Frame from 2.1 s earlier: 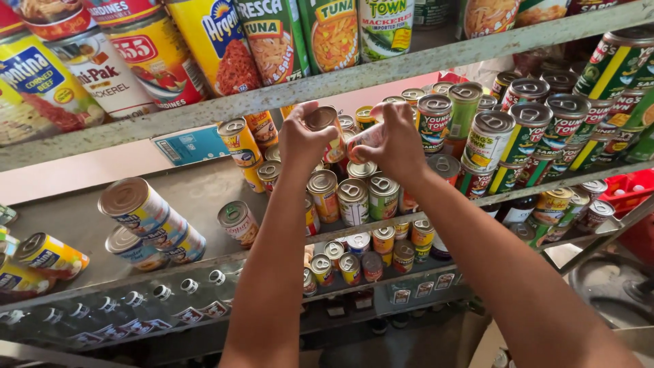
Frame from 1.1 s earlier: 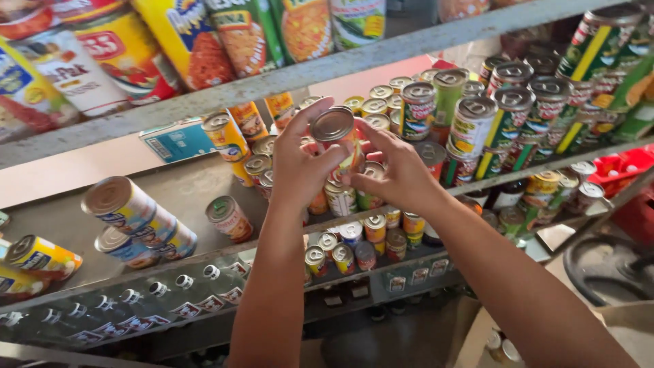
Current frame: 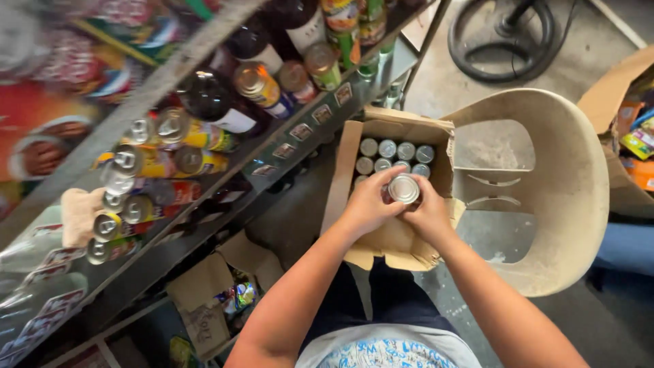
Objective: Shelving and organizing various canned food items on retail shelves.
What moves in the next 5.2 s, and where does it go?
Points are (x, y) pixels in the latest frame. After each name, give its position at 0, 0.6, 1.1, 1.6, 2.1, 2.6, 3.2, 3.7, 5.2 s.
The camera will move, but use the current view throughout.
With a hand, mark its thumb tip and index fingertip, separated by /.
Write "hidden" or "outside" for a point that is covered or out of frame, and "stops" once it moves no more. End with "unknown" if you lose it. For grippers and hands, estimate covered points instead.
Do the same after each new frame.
left hand: (404, 203)/(404, 166) (386, 204)/(370, 182) (389, 208)/(377, 176) (387, 212)/(384, 187) (379, 213)/(379, 199) (374, 201)/(377, 190) (124, 244)/(111, 225) outside outside
right hand: (395, 210)/(405, 178) (391, 199)/(405, 181) (389, 195)/(408, 182) (387, 200)/(406, 191) (393, 201)/(412, 178) (380, 172)/(393, 147) (125, 202)/(113, 187) outside (25, 174)/(13, 147)

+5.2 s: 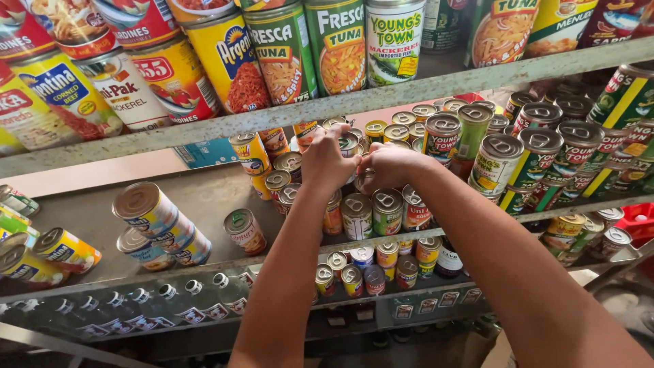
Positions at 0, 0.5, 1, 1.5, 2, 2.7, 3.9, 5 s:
white can with green-tinted pull-tab lid: (346, 148) (348, 169) (350, 172) (351, 175) stops
small can with plain silver lid: hidden hidden hidden (373, 144) (465, 189) outside hidden outside
left hand: (360, 158)/(346, 128) (362, 174)/(347, 153) (358, 163)/(357, 161) (387, 177)/(367, 141) (484, 216)/(461, 165) outside outside outside
right hand: (367, 195)/(362, 180) (371, 197)/(375, 181) (363, 184)/(373, 170) (367, 167)/(367, 141) (463, 223)/(463, 157) outside outside outside

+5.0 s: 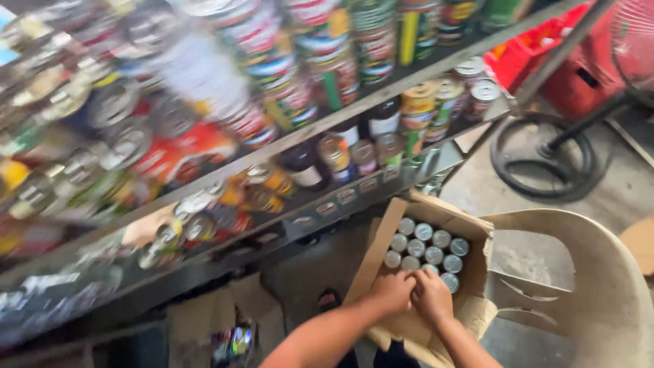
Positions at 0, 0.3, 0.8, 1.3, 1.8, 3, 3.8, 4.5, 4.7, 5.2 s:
red can with silver lid: hidden hidden hidden hidden hidden (113, 87) (145, 121) (210, 190) (340, 235) (454, 301)
left hand: (408, 300)/(412, 283) (379, 283)/(383, 267) (262, 264)/(264, 223) outside (111, 106)/(110, 94) (118, 98)/(117, 97) (68, 54)/(75, 24) (233, 271)/(131, 161) (353, 277)/(320, 202) (454, 329)/(439, 279)
right hand: (411, 284)/(408, 271) (381, 268)/(376, 253) (273, 226)/(260, 205) (14, 154)/outside (128, 117)/(125, 106) (112, 118)/(133, 107) (37, 84)/(59, 39) (190, 238)/(216, 157) (311, 274)/(339, 207) (438, 325)/(454, 281)

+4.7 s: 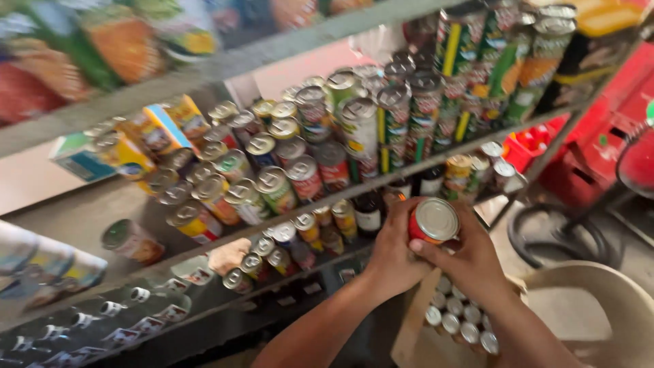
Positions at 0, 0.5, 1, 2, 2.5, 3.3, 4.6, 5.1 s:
red can with silver lid: (433, 222) (506, 304) (468, 336) (466, 339) (471, 336) hidden hidden hidden
left hand: (441, 253)/(421, 200) (504, 337)/(486, 292) (455, 352)/(455, 333) (465, 360)/(459, 344) (463, 351)/(461, 337) (409, 281)/(406, 275) (212, 225)/(183, 209) (193, 233)/(177, 209)
right hand: (415, 246)/(429, 207) (492, 328)/(499, 294) (459, 347)/(468, 326) (470, 342)/(471, 330) (471, 348)/(476, 325) (408, 283)/(401, 259) (215, 211)/(206, 185) (221, 213)/(199, 188)

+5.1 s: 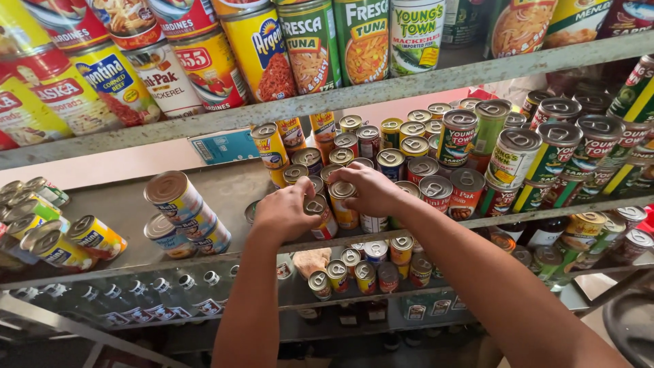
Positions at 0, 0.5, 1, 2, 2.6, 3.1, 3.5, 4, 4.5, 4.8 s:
yellow and red pull-tab can: (320, 217) (311, 204) (316, 214) (328, 213) (318, 207) stops
yellow and blue Argentina can: (344, 203) (344, 202) (343, 202) (376, 190) (494, 266) (598, 358) outside outside outside outside
left hand: (321, 221)/(307, 196) (306, 205)/(306, 181) (321, 215)/(315, 188) (334, 221)/(323, 201) (508, 303)/(507, 240) outside/(596, 335) outside outside/(474, 366) outside/(479, 362) outside/(483, 362)
right hand: (344, 208)/(330, 181) (346, 206)/(328, 181) (338, 204)/(327, 177) (394, 196)/(370, 158) (541, 293)/(504, 242) outside/(612, 326) outside outside/(500, 345) outside/(492, 348) (497, 367)/(495, 347)

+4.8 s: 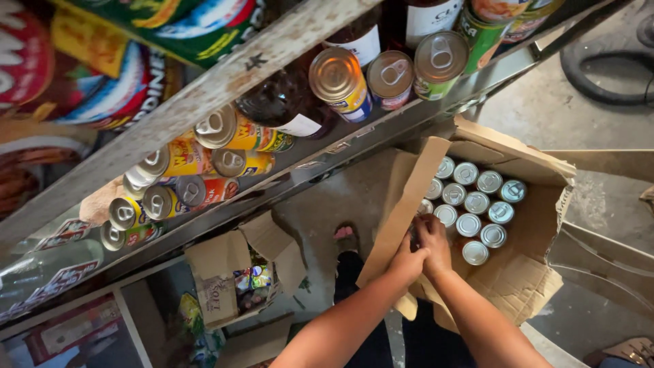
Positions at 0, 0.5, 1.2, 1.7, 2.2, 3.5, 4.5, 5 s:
yellow and blue Argentina can: (416, 233) (418, 224) (421, 217) (436, 233) (458, 171) hidden (476, 217) hidden
yellow Wow Ulam menudo can: (516, 2) (516, 2) (516, 2) (516, 2) (516, 2) (516, 2) (528, 33) (596, 229)
left hand: (428, 249)/(406, 227) (427, 261)/(408, 235) (428, 268)/(412, 244) (422, 269)/(419, 258) (447, 207)/(436, 188) (450, 195)/(452, 183) (498, 90)/(477, 58) (563, 246)/(572, 182)
right hand: (414, 238)/(412, 217) (410, 240)/(408, 220) (413, 246)/(409, 220) (432, 241)/(445, 215) (445, 177)/(464, 149) (492, 157)/(517, 130) (510, 31)/(558, 20) (549, 245)/(602, 238)

